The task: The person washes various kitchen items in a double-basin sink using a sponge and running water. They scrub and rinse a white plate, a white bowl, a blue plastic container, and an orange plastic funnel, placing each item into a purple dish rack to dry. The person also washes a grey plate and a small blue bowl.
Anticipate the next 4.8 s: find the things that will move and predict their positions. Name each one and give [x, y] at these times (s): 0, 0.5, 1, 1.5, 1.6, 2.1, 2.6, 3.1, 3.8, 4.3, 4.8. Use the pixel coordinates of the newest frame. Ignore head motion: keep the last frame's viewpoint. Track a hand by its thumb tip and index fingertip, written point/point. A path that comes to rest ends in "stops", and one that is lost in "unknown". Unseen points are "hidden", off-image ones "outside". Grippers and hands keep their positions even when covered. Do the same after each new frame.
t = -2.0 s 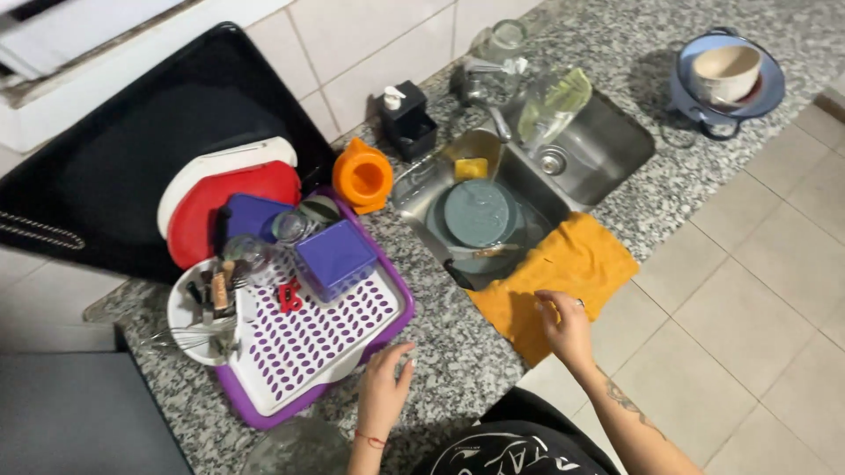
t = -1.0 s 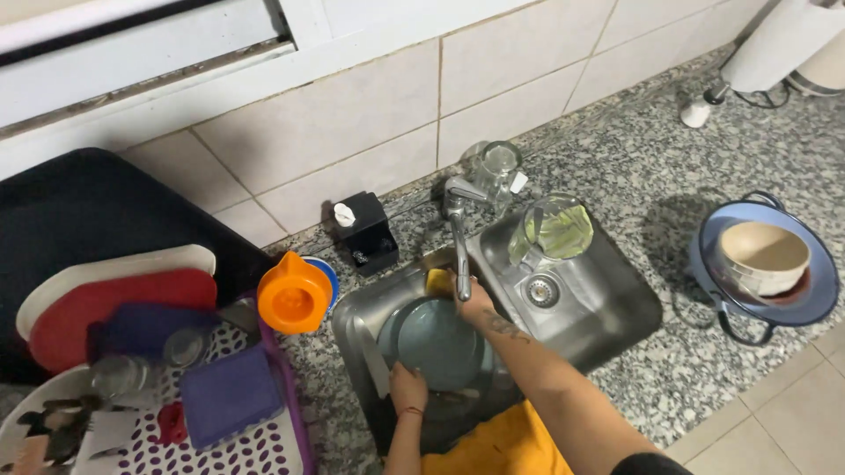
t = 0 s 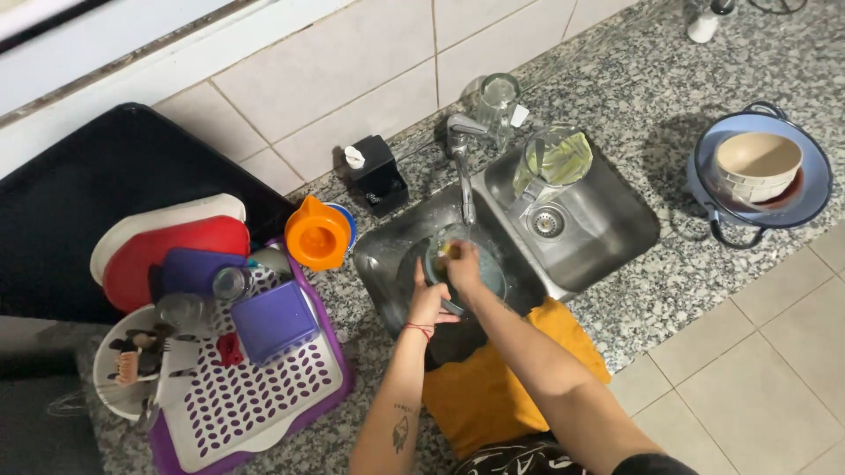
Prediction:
grey-blue bowl: [458, 268] [439, 260] [443, 256] [439, 265] [448, 267] [464, 257] [444, 266] [472, 253] [468, 257] [464, 261] [439, 255]
yellow sponge: [448, 252] [466, 249] [480, 251] [495, 253] stops
left hand: [446, 294]/[415, 256] [425, 283]/[396, 235] [423, 280]/[400, 231] [413, 290]/[392, 254] [422, 298]/[399, 262] [448, 290]/[446, 266] [397, 268]/[404, 267] [444, 226]/[439, 215] [455, 219]/[459, 208] [416, 239]/[428, 250] [396, 245]/[414, 249]
right hand: [441, 258]/[450, 249] [463, 269]/[455, 265] [432, 280]/[427, 274] [479, 270]/[485, 268] [486, 273]/[488, 262] [495, 267]/[490, 259] [483, 251]/[475, 259] [493, 262]/[501, 254] [481, 259]/[488, 251] [486, 216]/[486, 221] [457, 273]/[452, 244]

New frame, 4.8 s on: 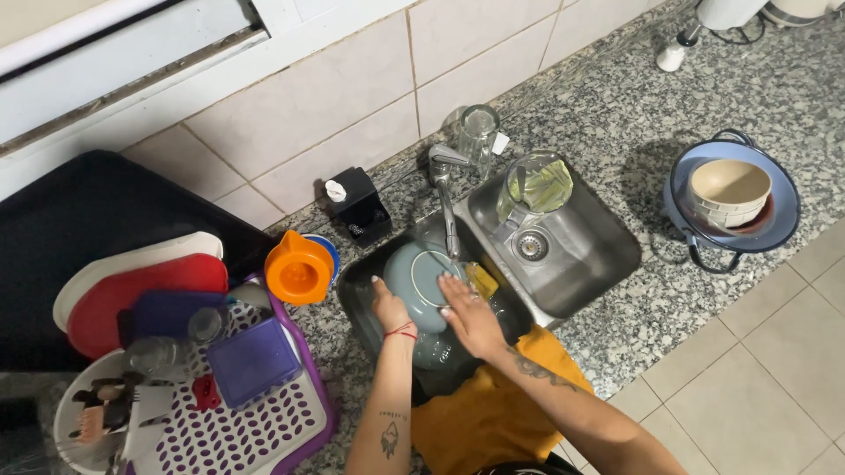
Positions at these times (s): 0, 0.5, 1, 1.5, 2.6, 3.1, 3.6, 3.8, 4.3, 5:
grey-blue bowl: [424, 284] [420, 279] [444, 299] [437, 296] [435, 291] [440, 289] [467, 317] [461, 340] [390, 358] outside
left hand: [380, 275]/[398, 278] [377, 270]/[398, 275] [410, 276]/[425, 279] [409, 273]/[429, 278] [391, 298]/[404, 283] [408, 304]/[398, 265] [457, 351]/[452, 328] [466, 371]/[451, 350] [378, 360]/[366, 351] outside
right hand: [442, 305]/[436, 275] [444, 317]/[435, 288] [433, 257]/[432, 246] [422, 264]/[410, 258] [471, 257]/[465, 253] [482, 288]/[477, 257] [496, 315]/[500, 299] [478, 314]/[483, 311] [460, 328]/[460, 328] [428, 353]/[424, 344]

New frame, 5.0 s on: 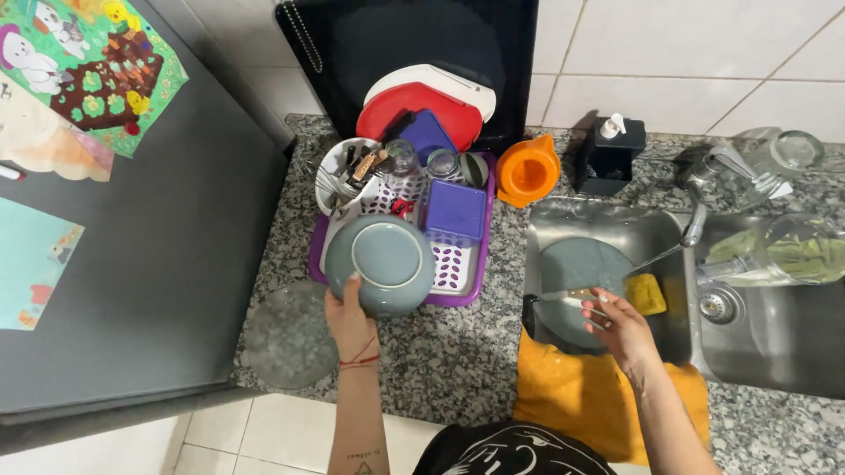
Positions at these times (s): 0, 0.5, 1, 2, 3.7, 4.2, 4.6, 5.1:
grey-blue bowl: [380, 265] [374, 250] [373, 248] [385, 242] stops
yellow sponge: [644, 293] [644, 293] [641, 286] [619, 150] [659, 284] [639, 315] [629, 310] [626, 286]
large grey-blue plate: [585, 290] [585, 290] [585, 290] [585, 290] [573, 293] [570, 294] [582, 276] [606, 286]
white-handled utensil: [570, 302] [585, 300] [596, 297] [596, 297] [596, 297] [596, 297] hidden hidden
left hand: [365, 267]/[352, 268] [348, 263]/[349, 271] [351, 265]/[351, 307] [599, 128]/[620, 115] [563, 337]/[554, 318] [548, 321]/[525, 298] [566, 297]/[545, 274] [596, 295]/[578, 249]
right hand: [601, 296]/[594, 290] [641, 305]/[639, 303] [646, 306]/[653, 282] [637, 138]/[634, 144] [655, 281]/[664, 282] [631, 315]/[644, 315] [619, 309]/[633, 308] [634, 277]/[636, 281]

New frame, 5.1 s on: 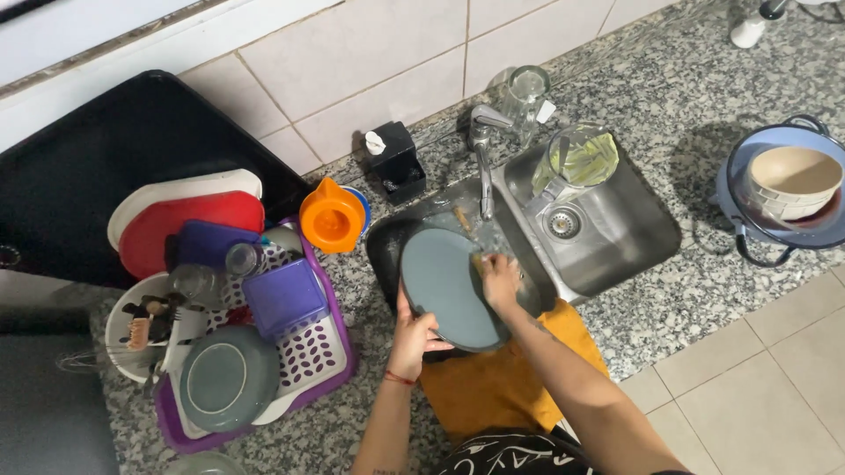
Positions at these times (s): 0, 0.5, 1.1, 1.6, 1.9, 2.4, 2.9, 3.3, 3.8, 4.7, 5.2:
large grey-blue plate: [454, 289] [456, 260] [441, 255] [466, 278] [485, 268] [446, 256] [478, 276] [484, 251] [460, 256] [480, 269] [433, 252]
left hand: [435, 322]/[404, 281] [437, 299]/[404, 248] [426, 299]/[391, 249] [431, 326]/[425, 304] [450, 318]/[440, 294] [412, 284]/[390, 258] [445, 321]/[438, 309] [432, 285]/[416, 265] [434, 297]/[417, 263] [440, 308]/[431, 275] [411, 305]/[397, 270]
right hand: [479, 257]/[485, 256] [474, 248]/[479, 250] [478, 275]/[482, 274] [520, 253]/[518, 248] [542, 260]/[539, 245] [503, 268]/[501, 257] [534, 256]/[535, 240] [543, 264]/[546, 245] [487, 240]/[502, 229] [439, 240]/[448, 213] [481, 290]/[475, 263]

